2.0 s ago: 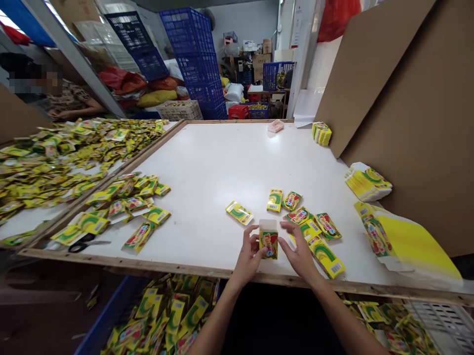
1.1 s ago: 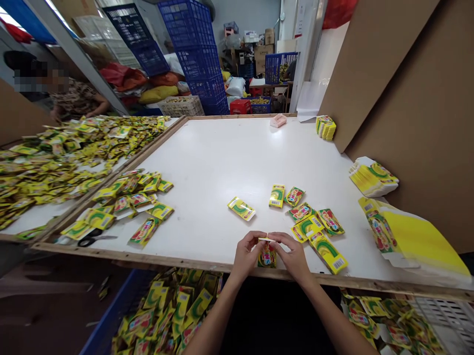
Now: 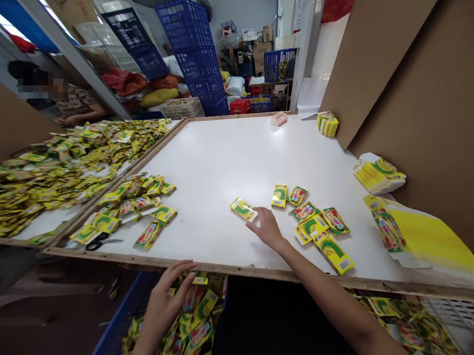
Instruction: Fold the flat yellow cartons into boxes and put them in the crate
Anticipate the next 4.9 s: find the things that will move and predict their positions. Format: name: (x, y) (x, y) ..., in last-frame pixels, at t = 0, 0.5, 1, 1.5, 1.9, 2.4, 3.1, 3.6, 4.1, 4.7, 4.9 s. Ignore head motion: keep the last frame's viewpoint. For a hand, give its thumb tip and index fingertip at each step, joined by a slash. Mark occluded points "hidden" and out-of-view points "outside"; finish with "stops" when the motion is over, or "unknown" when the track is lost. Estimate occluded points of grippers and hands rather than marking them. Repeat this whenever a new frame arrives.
small yellow-green carton: (244, 210) (261, 231) (264, 251) (260, 255) (260, 251) (261, 252) hidden hidden hidden hidden hidden
small yellow-green carton: (335, 253) (335, 253) (335, 253) (335, 253) (335, 253) (335, 253) (290, 249) (275, 252) stops
left hand: (197, 273)/(199, 265) (260, 241)/(260, 228) (263, 246)/(262, 235) (258, 242)/(260, 239) (259, 237)/(259, 235) (257, 241)/(257, 237) (263, 249)/(260, 236) (273, 244)/(273, 239) (272, 239)/(274, 237) (273, 243)/(275, 238) (273, 244)/(273, 233)
right hand: (251, 224)/(252, 211) (265, 233)/(264, 226) (271, 241)/(268, 237) (265, 241)/(260, 239) (265, 236)/(264, 236) (271, 240)/(267, 236) (293, 240)/(289, 232) (283, 240)/(279, 239) stops

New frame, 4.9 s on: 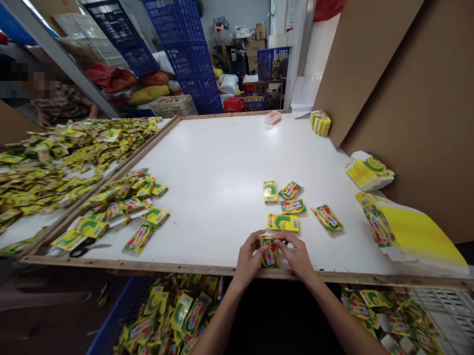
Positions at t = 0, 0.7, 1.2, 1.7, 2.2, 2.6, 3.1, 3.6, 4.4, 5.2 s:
small yellow-green carton: (284, 223) (275, 232) (275, 256) (277, 257) (280, 252) (230, 263) hidden hidden hidden hidden
small yellow-green carton: (293, 206) (293, 206) (293, 206) (293, 206) (293, 206) (294, 205) (273, 230) (283, 251) (288, 251) (201, 268)
left hand: (268, 245)/(267, 233) (236, 251)/(231, 240) (273, 252)/(271, 241) (277, 244)/(279, 238) (278, 240)/(279, 237) (228, 249)/(228, 245) (267, 240)/(257, 227) (279, 243)/(278, 237) (286, 237)/(285, 234) (200, 264)/(201, 257)
right hand: (277, 240)/(272, 238) (279, 225)/(275, 221) (281, 249)/(280, 237) (282, 242)/(279, 241) (283, 237)/(281, 239) (289, 217)/(286, 207) (270, 239)/(278, 225) (285, 240)/(281, 235) (290, 235)/(288, 236) (320, 224)/(330, 211)

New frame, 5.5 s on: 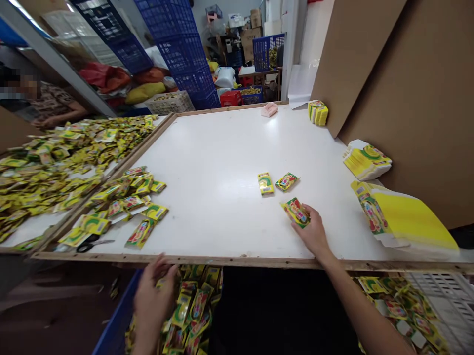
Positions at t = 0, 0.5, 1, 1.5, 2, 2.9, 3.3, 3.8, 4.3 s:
small yellow-green carton: (297, 212) (272, 235) (271, 243) (271, 243) (215, 258) hidden hidden hidden hidden
small yellow-green carton: (287, 181) (287, 181) (287, 181) (287, 181) (285, 181) (275, 241) (274, 242) (275, 242) (254, 245)
left hand: (182, 264)/(171, 254) (271, 237)/(266, 220) (271, 233)/(270, 225) (271, 229)/(272, 228) (213, 248)/(215, 244) (274, 237)/(273, 226) (272, 231)/(270, 224) (274, 229)/(274, 227) (245, 241)/(248, 237)
right hand: (294, 222)/(303, 205) (280, 235)/(279, 223) (277, 229)/(273, 226) (274, 227)/(273, 228) (284, 190)/(285, 185) (280, 230)/(280, 228) (279, 229)/(276, 227) (280, 227)/(278, 228) (276, 215)/(275, 218)

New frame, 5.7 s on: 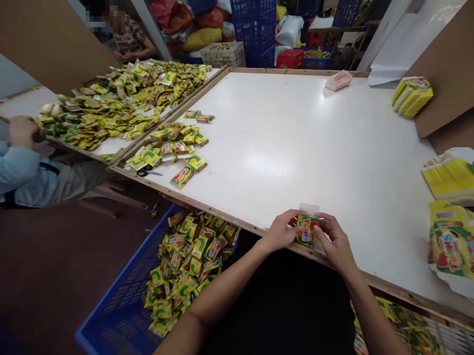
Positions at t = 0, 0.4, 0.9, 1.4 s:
left hand: (305, 227)/(311, 217) (313, 220)/(314, 208) (315, 214)/(315, 211) (315, 213)/(316, 211)
right hand: (315, 228)/(316, 217) (322, 220)/(320, 213) (318, 213)/(315, 212) (322, 214)/(318, 215)

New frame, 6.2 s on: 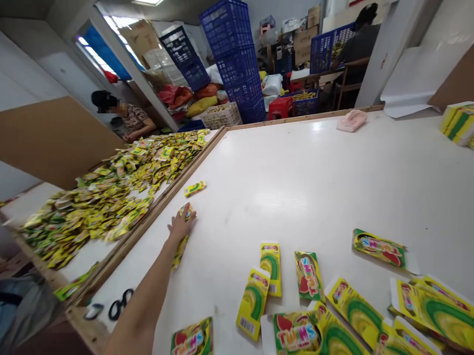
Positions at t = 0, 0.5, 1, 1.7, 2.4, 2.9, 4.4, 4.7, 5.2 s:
small yellow-green carton: (186, 212) (273, 242) (273, 242) (273, 242) hidden hidden hidden hidden hidden
small yellow-green carton: (196, 188) (202, 185) (270, 208) (358, 249) stops
small yellow-green carton: hidden hidden hidden (255, 196) (320, 258) hidden hidden hidden hidden
left hand: (199, 208)/(192, 203) (214, 184)/(206, 182) (272, 220)/(269, 204) (257, 205)/(250, 192) (321, 238)/(296, 226) outside unknown

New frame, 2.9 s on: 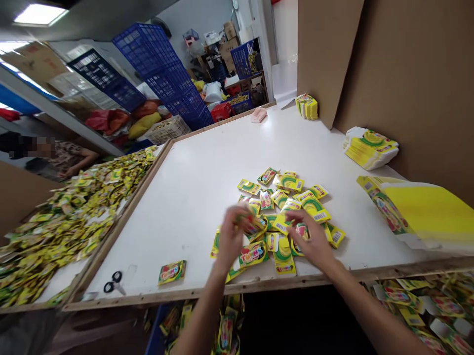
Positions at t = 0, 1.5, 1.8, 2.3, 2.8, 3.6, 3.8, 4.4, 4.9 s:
small yellow-green carton: (252, 226) (286, 263) (239, 292) hidden hidden hidden hidden hidden hidden
small yellow-green carton: (252, 254) (252, 254) (252, 254) (263, 253) (284, 261) (285, 259) (286, 260) hidden hidden
small yellow-green carton: (234, 270) (234, 270) (234, 270) (234, 270) (234, 270) (234, 270) (234, 270) (237, 269) (267, 263)
left hand: (242, 218)/(242, 212) (280, 255)/(281, 250) (226, 283)/(229, 274) (248, 281)/(239, 270) (270, 261)/(272, 253) (274, 255)/(275, 249) (275, 256)/(277, 250) (231, 284)/(223, 265) (257, 275)/(249, 261)
right hand: (293, 224)/(290, 214) (285, 252)/(281, 253) (281, 252)/(275, 245) (257, 269)/(252, 248) (282, 259)/(278, 248) (280, 253)/(278, 249) (281, 253)/(279, 252) (276, 262)/(272, 259) (274, 271)/(275, 254)

